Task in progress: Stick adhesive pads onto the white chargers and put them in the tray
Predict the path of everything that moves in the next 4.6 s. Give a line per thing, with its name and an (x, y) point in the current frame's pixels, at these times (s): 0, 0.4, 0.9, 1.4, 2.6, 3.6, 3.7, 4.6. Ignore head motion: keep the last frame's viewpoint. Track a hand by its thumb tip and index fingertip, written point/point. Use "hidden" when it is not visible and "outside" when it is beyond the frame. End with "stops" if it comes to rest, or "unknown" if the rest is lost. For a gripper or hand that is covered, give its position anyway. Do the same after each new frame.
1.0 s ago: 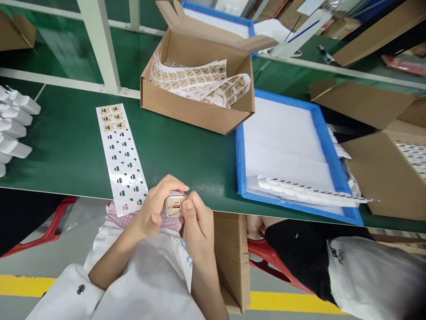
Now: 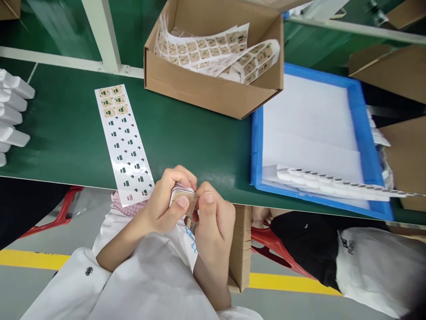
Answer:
white charger: (183, 197) (185, 199) (174, 205) (180, 209) (207, 197) (377, 178) (390, 181) hidden
white backing sheet with adhesive pads: (124, 144) (124, 144) (124, 144) (124, 144) (124, 144) (124, 144) (124, 144) (133, 159)
left hand: (190, 201)/(190, 193) (181, 196)/(181, 186) (146, 186)/(185, 207) (168, 209)/(186, 214) (212, 193)/(223, 186) (228, 187)/(237, 187) (218, 199)/(233, 196) (112, 124)/(116, 106)
right hand: (206, 186)/(199, 218) (204, 190)/(199, 219) (172, 197)/(167, 172) (176, 201)/(174, 186) (225, 185)/(200, 173) (410, 149)/(412, 155) outside/(425, 158) (114, 119)/(114, 111)

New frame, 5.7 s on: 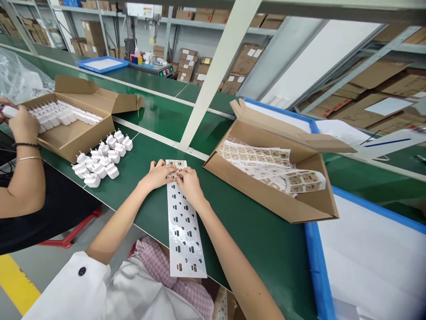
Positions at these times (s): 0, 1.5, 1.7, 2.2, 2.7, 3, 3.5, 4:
white charger: hidden hidden (108, 159) (221, 239) (250, 274) (251, 307) (255, 286) (249, 284)
tan adhesive pad: hidden (218, 290) (221, 299) (267, 298) outside (301, 299) (293, 312) (276, 297)
white backing sheet with adhesive pads: (183, 216) (187, 202) stops
left hand: (174, 178)/(179, 172) (110, 175)/(120, 168) (112, 171)/(119, 170) (238, 252)/(224, 227) (267, 292)/(255, 264) outside/(263, 312) (267, 317)/(265, 285) (268, 309)/(268, 286)
right hand: (175, 176)/(175, 176) (221, 287)/(221, 296) (225, 294)/(221, 303) (289, 304)/(271, 314) outside (327, 309)/outside outside (302, 310)/outside

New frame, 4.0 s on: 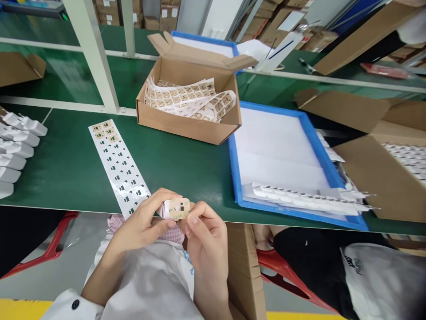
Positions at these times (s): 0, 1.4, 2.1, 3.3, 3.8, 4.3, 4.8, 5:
white charger: (166, 210) (171, 219) (171, 220) (173, 218) (172, 217) (168, 218) (175, 217) (178, 218)
tan adhesive pad: (179, 209) (176, 222) (176, 223) (177, 222) (175, 220) (169, 219) (175, 218) (178, 219)
left hand: (177, 220)/(182, 203) (184, 246)/(186, 208) (186, 244)/(186, 209) (186, 239)/(188, 208) (181, 232)/(185, 209) (169, 224)/(179, 204) (169, 226)/(180, 210) (160, 239)/(185, 212)
right hand: (190, 208)/(192, 228) (185, 221)/(187, 240) (186, 222)/(188, 244) (185, 221)/(188, 240) (182, 221)/(186, 241) (193, 222)/(198, 240) (181, 217)/(183, 222) (175, 218)/(187, 223)

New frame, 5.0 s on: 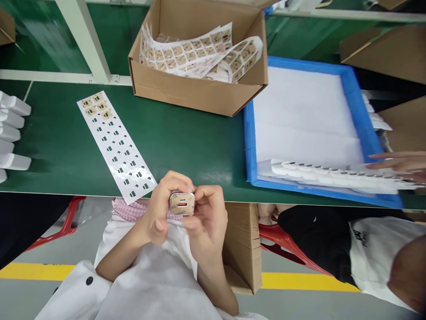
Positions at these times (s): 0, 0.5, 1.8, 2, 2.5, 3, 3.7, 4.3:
white charger: (182, 203) (188, 194) (213, 206) (254, 186) outside hidden hidden hidden
tan adhesive pad: (182, 204) (189, 194) (213, 209) hidden hidden hidden hidden hidden
white backing sheet with adhesive pads: (116, 148) (116, 148) (116, 148) (116, 148) (116, 148) (120, 152) (149, 162) (156, 163)
left hand: (160, 229)/(190, 195) (172, 230)/(191, 184) (219, 194)/(227, 200) (215, 177)/(220, 158) (179, 167)/(182, 160) (112, 121)/(105, 115) (120, 131)/(118, 113) (121, 126)/(128, 119)
right hand: (178, 202)/(192, 206) (182, 184)/(193, 186) (224, 183)/(199, 164) (289, 189)/(258, 170) outside (367, 83)/(358, 85) (121, 124)/(121, 115) (125, 124)/(127, 120)

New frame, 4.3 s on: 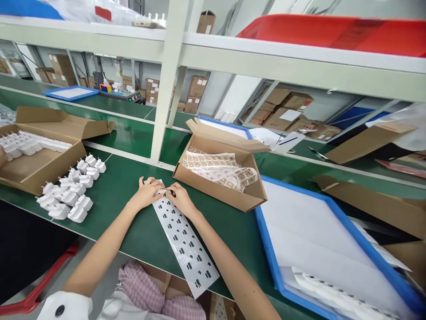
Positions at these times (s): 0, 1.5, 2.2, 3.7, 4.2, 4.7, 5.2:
white charger: hidden hidden (81, 205) (211, 288) (208, 292) (211, 288) (213, 305)
tan adhesive pad: hidden (165, 200) (188, 256) hidden (263, 273) (244, 305) outside
white backing sheet with adhesive pads: (182, 236) (184, 238) (177, 222) stops
left hand: (161, 194)/(166, 190) (163, 204)/(166, 191) (90, 205)/(81, 200) (220, 304)/(216, 277) (231, 315)/(212, 279) (224, 313)/(228, 279) outside/(231, 309)
right hand: (163, 193)/(164, 190) (171, 196)/(171, 201) (186, 260)/(192, 264) (244, 310)/(243, 315) (263, 285)/(264, 304) (252, 305)/outside outside

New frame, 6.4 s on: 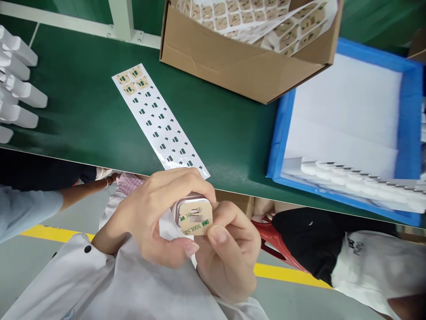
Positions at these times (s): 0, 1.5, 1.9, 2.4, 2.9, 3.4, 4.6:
white charger: (190, 212) (191, 210) (192, 209) (190, 191) (188, 193) (184, 195) (223, 190)
tan adhesive pad: (196, 217) (195, 215) (194, 212) (190, 195) (189, 197) (184, 197) hidden
left hand: (225, 256)/(216, 213) (220, 253)/(213, 213) (213, 233)/(212, 208) (187, 197)/(200, 175) (169, 188)/(193, 165) (160, 181)/(196, 164) (228, 177)/(226, 175)
right hand: (212, 222)/(209, 241) (210, 219)/(208, 240) (201, 219)/(204, 240) (169, 201)/(196, 181) (200, 194)/(195, 188) (205, 175)/(202, 200) (264, 184)/(214, 172)

